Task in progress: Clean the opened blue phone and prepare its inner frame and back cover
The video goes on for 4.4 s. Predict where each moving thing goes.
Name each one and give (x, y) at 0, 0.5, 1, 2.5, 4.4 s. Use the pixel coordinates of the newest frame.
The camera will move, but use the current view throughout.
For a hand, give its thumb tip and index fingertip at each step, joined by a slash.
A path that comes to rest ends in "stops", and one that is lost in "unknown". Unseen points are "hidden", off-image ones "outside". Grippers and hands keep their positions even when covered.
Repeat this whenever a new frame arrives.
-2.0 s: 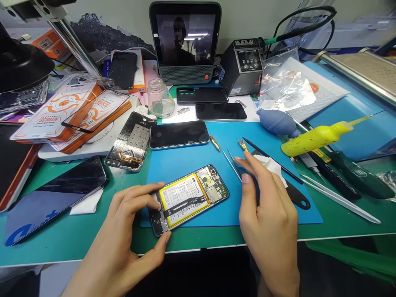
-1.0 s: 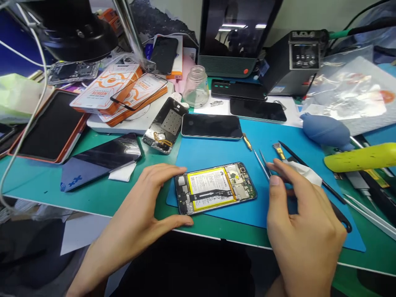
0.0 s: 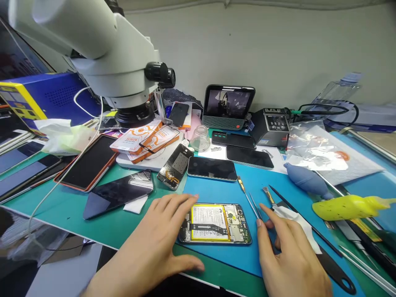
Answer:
opened phone with yellow-edged battery: (214, 224) (214, 236) (115, 208) (151, 200) (160, 207)
blue phone back cover with orange flex cable: (176, 167) (176, 167) (176, 167) (261, 210) (235, 242)
left hand: (202, 264)/(200, 198) (214, 268)/(217, 211) (112, 223)/(102, 193) (154, 213)/(146, 185) (206, 248)/(221, 241)
right hand: (262, 221)/(262, 207) (258, 220)/(260, 204) (224, 208)/(228, 193) (299, 232)/(313, 236) (275, 252)/(273, 251)

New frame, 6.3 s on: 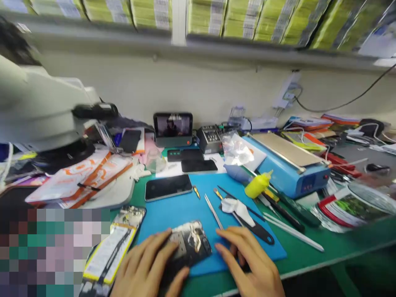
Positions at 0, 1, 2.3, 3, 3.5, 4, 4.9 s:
blue phone back cover with orange flex cable: (179, 249) (177, 249) (171, 249) (171, 255) (168, 272) (185, 291) (168, 272)
left hand: (179, 267)/(176, 240) (172, 266)/(173, 240) (144, 287)/(131, 236) (151, 270)/(144, 238) (144, 287)/(155, 275) outside outside
right hand: (223, 241)/(219, 235) (212, 249)/(204, 236) (210, 249)/(203, 232) (181, 237)/(174, 235) (189, 252)/(181, 257) (201, 291)/outside (239, 255)/(233, 261)

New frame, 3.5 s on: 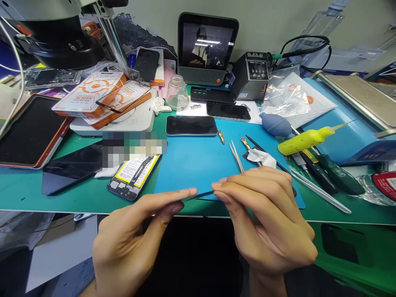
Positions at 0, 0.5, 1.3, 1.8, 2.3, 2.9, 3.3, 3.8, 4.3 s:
blue phone back cover with orange flex cable: (201, 195) (222, 214) (203, 195) (198, 188) (197, 211) (198, 223) (198, 226) stops
left hand: (177, 199)/(189, 194) (158, 284)/(203, 240) (161, 228)/(186, 213) (152, 182)/(137, 154) (168, 175)/(162, 155) (183, 191)/(179, 176) (184, 182)/(181, 170) (191, 188)/(185, 175) (190, 182)/(188, 172)
right hand: (223, 185)/(218, 186) (237, 218)/(237, 233) (293, 202)/(286, 205) unknown

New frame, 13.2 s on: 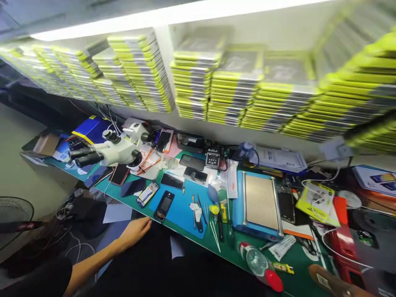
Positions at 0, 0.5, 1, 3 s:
black rotary tool with thin metal shaft: hidden (204, 262) (202, 233) hidden
left hand: (152, 229)/(149, 225) (134, 245)/(131, 242) (141, 274)/(141, 264) (174, 249)/(177, 240)

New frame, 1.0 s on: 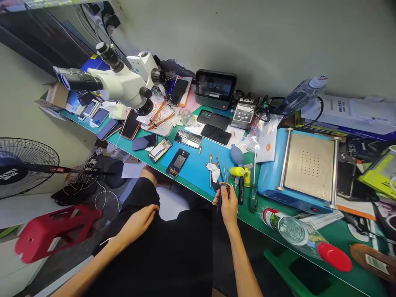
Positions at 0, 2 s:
left hand: (158, 218)/(158, 211) (188, 204)/(191, 198)

